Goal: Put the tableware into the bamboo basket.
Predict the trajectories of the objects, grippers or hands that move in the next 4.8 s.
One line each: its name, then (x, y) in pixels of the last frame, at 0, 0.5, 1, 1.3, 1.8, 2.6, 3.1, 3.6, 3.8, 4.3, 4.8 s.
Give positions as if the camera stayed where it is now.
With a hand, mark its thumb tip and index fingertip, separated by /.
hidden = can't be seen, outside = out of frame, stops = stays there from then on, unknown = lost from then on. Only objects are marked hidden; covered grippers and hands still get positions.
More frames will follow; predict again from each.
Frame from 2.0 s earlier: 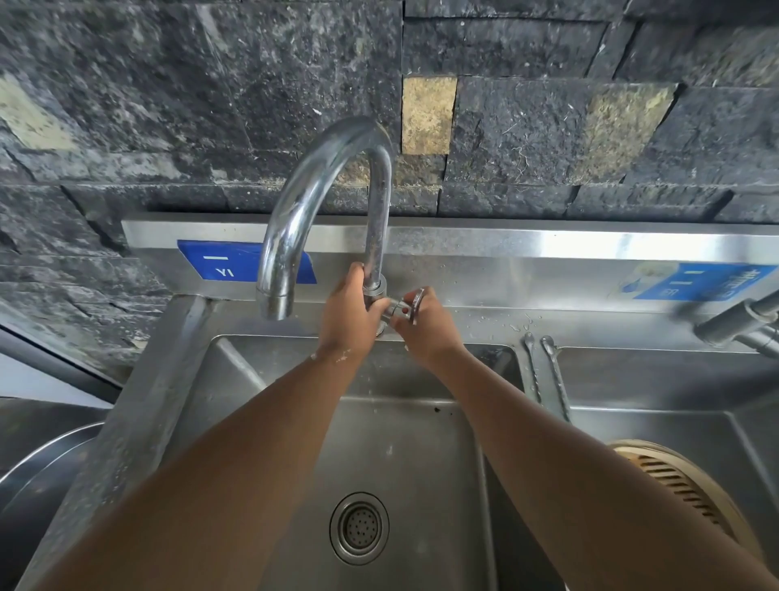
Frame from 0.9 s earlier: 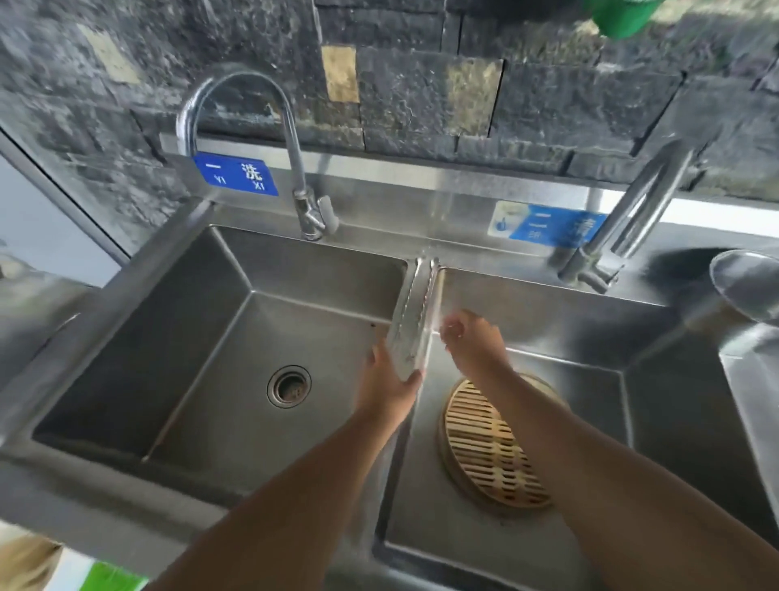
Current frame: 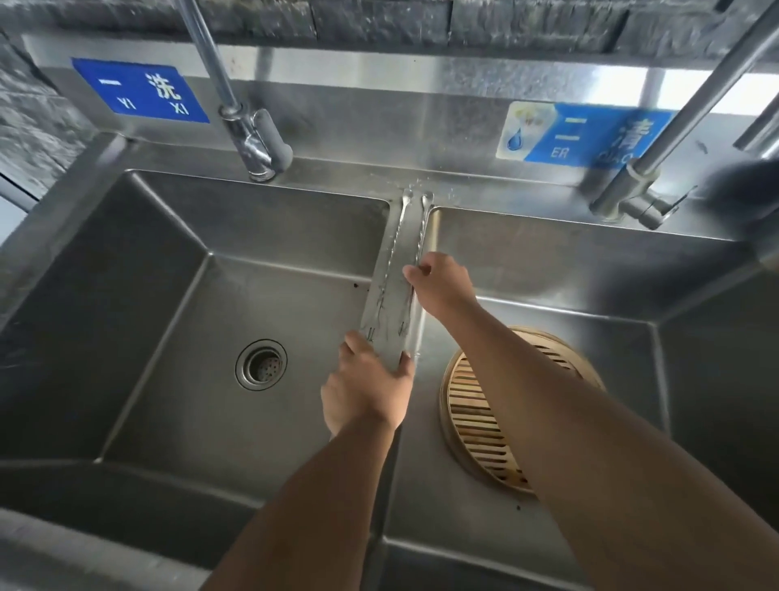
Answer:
twisted metal bar spoon with fork end: (416, 262) (451, 279) (513, 373) (524, 396) (533, 408) (539, 412) stops
right hand: (413, 270)/(424, 285) (451, 292)/(460, 313) (515, 390)/(513, 398) (528, 415)/(523, 413) (534, 415)/(532, 427) (547, 421)/(542, 427) (544, 422)/(541, 431) (540, 422)/(538, 432) stops

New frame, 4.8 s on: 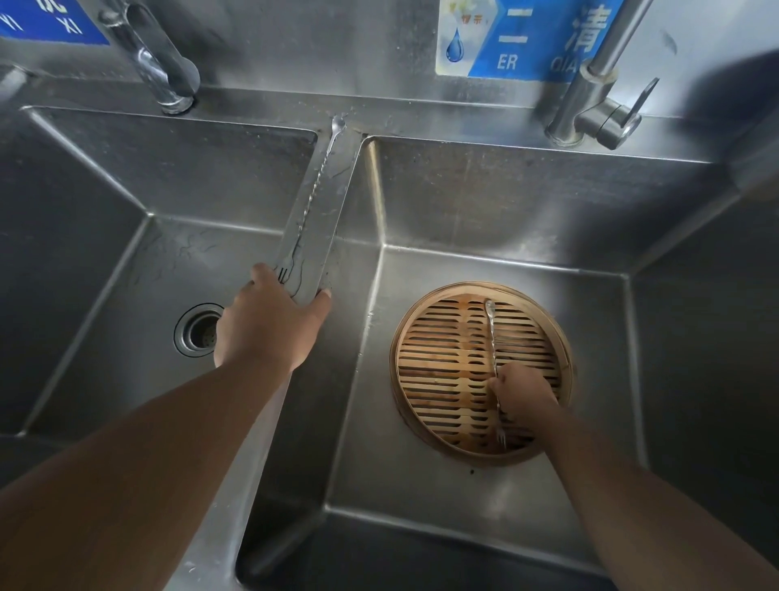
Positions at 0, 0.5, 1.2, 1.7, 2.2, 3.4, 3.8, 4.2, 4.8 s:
twisted metal bar spoon with fork end: (310, 199) (310, 199) (310, 199) (317, 206) (372, 217) (460, 373) (453, 372) stops
right hand: (493, 381)/(497, 397) (501, 361)/(505, 379) (301, 187)/(333, 201) (328, 204)/(337, 196) (381, 215)/(384, 214) (466, 368)/(464, 373) (455, 371)/(456, 374) (452, 367)/(456, 376) (451, 362)/(450, 371)

